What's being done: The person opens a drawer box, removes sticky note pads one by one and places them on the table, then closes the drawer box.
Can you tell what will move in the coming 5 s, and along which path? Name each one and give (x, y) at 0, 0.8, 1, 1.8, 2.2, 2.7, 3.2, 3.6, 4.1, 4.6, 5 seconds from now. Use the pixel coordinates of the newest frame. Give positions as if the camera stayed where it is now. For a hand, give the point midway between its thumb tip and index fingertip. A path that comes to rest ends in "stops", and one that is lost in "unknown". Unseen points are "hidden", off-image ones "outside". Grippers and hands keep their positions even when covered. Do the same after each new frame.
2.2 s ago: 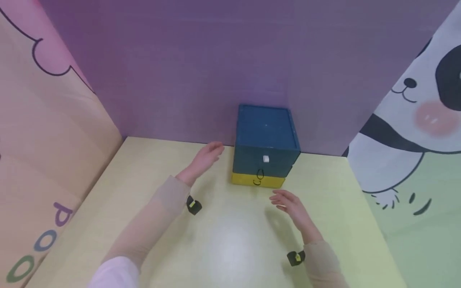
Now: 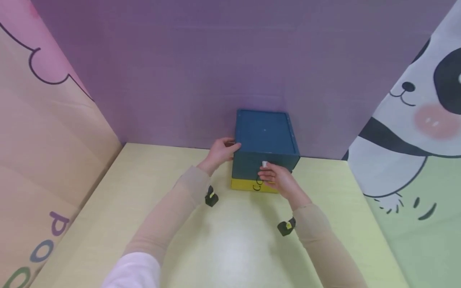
dark blue plastic drawer with white knob: (264, 162) (264, 163) (264, 163) (265, 164) (265, 167) (266, 169) stops
right hand: (264, 165) (262, 167) (262, 168) (263, 170) (264, 172) (265, 174) stops

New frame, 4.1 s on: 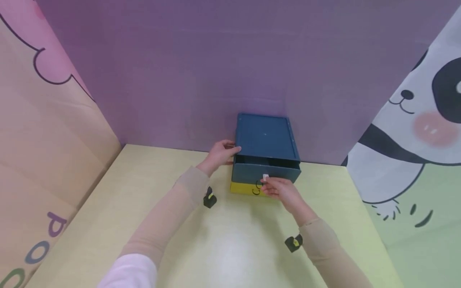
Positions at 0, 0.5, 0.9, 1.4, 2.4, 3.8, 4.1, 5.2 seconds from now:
dark blue plastic drawer with white knob: (266, 174) (266, 175) (265, 175) (266, 178) (265, 179) (266, 183) (266, 185) (266, 191)
right hand: (265, 179) (265, 179) (265, 180) (263, 182) (264, 185) (265, 191) (265, 193) (265, 200)

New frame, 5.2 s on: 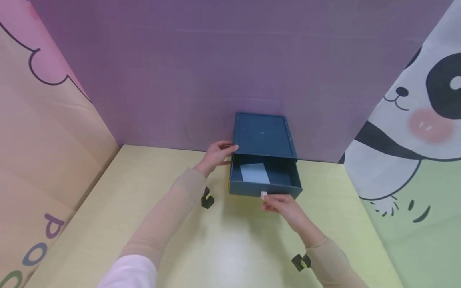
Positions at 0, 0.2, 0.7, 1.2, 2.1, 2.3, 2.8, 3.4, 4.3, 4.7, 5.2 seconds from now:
dark blue plastic drawer with white knob: (264, 190) (264, 191) (264, 195) (264, 201) (266, 206) (266, 208) (267, 212) (266, 215) stops
right hand: (263, 199) (263, 200) (263, 204) (263, 210) (265, 217) (265, 218) (266, 223) (265, 226) (265, 226) (266, 228) (271, 235)

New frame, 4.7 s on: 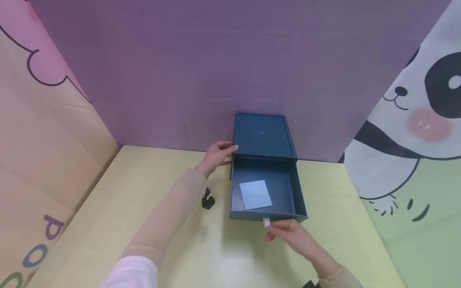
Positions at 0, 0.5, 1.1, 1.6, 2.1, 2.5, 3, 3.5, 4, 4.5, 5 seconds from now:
right hand: (267, 228) (272, 235) (278, 222) (261, 186) (251, 166) (249, 168) (252, 184) (254, 189) (258, 188) stops

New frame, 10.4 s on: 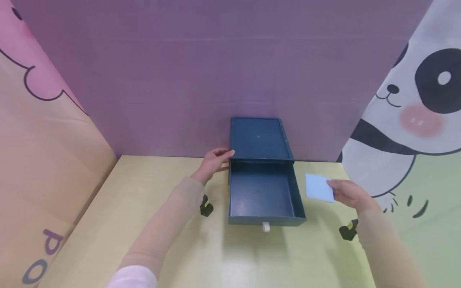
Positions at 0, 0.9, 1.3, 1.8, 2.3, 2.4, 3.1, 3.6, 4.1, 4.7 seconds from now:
light blue sticky note pad: (319, 188) (324, 202) (319, 203) (319, 207) stops
right hand: (323, 183) (333, 198) (331, 200) (331, 203) (331, 204) (331, 204) (334, 197) (324, 185) (317, 174) (312, 164)

